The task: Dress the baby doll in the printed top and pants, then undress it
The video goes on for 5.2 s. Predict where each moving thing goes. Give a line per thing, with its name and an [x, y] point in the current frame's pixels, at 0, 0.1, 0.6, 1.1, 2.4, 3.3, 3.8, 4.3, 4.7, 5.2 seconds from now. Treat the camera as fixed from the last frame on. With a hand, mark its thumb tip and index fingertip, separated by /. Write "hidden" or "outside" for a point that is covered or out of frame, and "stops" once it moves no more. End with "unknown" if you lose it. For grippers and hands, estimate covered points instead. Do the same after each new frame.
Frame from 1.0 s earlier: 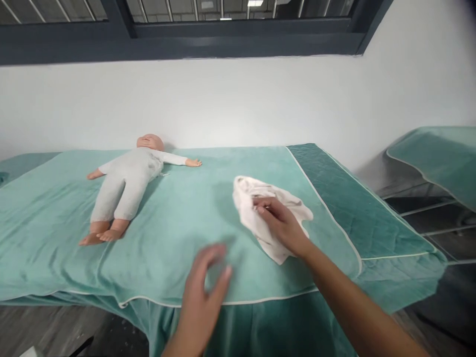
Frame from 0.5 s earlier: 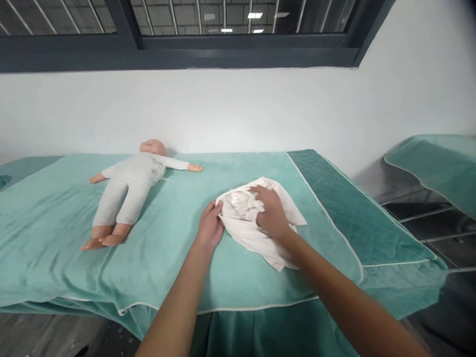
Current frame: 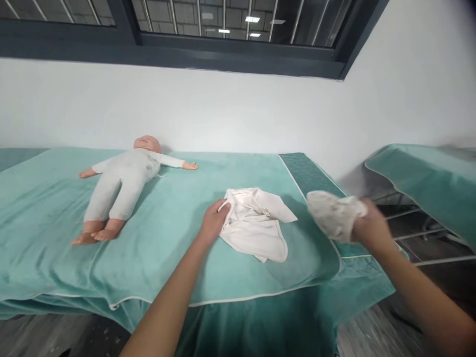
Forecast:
white printed baby top: [254, 224] [255, 226] [249, 218] [232, 190] [228, 194] [233, 193] [234, 193] [234, 193] [233, 192] [220, 191]
white printed baby pants: [304, 220] [317, 224] [328, 228] stops
left hand: [230, 202]/[231, 201] [232, 198]/[235, 199] [266, 168]/[266, 171] [181, 164]/[186, 163] [216, 178]/[209, 169] [214, 175]/[211, 172] [213, 175]/[211, 173] [213, 175]/[211, 172] [213, 175]/[212, 172] [178, 191]/[179, 187]

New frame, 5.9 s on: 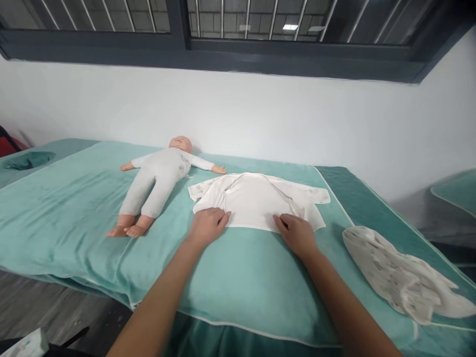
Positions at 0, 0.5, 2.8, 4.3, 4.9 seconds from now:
baby doll: [167, 167] [167, 167] [259, 198] [267, 200] [267, 193]
white printed baby top: [254, 201] [253, 204] [233, 206] stops
left hand: [228, 213]/[220, 225] [201, 198]/[201, 208] [235, 187]/[240, 192] [227, 184]/[226, 186] [226, 180]/[225, 183]
right hand: [275, 218]/[285, 231] [278, 222]/[276, 222] [227, 179]/[227, 175] [229, 180]/[233, 181] [291, 178]/[287, 178]

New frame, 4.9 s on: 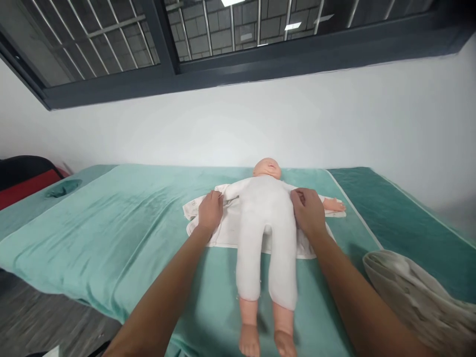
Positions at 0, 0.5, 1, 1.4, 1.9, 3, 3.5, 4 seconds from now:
baby doll: [266, 208] [258, 202] stops
white printed baby top: [234, 224] [289, 230] [287, 230] [287, 231] [290, 233] [238, 211] stops
left hand: [222, 197]/[222, 199] [231, 183]/[231, 187] [226, 190]/[223, 192] [225, 189]/[223, 189] [278, 198]/[282, 195] [189, 199]/[186, 194] [188, 203]/[184, 194] [185, 207]/[183, 194]
right hand: [291, 192]/[289, 190] [278, 195]/[279, 182] [274, 197]/[272, 185] [274, 198]/[273, 186] [274, 198]/[276, 184] unknown

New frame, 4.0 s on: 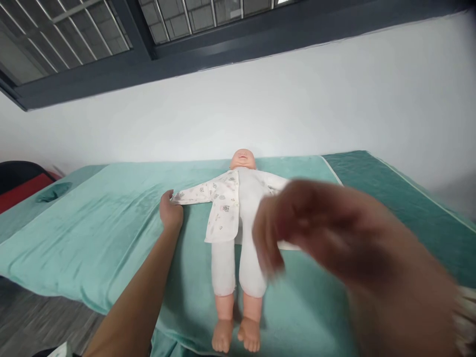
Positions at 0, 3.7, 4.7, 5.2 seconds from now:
white printed baby top: [229, 206] [275, 208] [236, 200] [238, 202]
left hand: [176, 206]/[172, 192] [277, 177]/[282, 171] [209, 212]/[213, 210] [209, 205]/[214, 202]

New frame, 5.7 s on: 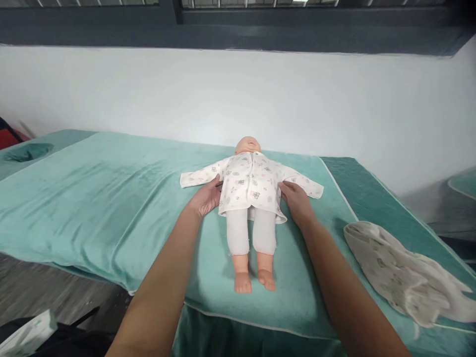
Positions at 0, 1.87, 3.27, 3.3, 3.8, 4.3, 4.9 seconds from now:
white printed baby top: [251, 183] [279, 177] [285, 180] [285, 180] [285, 180] [285, 180] hidden
white printed baby pants: [403, 273] [403, 273] [403, 273] [403, 273] [395, 264] [358, 281] [333, 320]
left hand: [222, 176]/[231, 177] [205, 174]/[207, 182] [230, 194]/[232, 190] [230, 194]/[232, 191] [230, 197]/[232, 194] [255, 203]/[261, 195] unknown
right hand: [278, 184]/[280, 184] [295, 182]/[294, 188] [278, 210]/[273, 208] [278, 212]/[273, 209] [387, 293]/[405, 305] [373, 257]/[358, 262] unknown

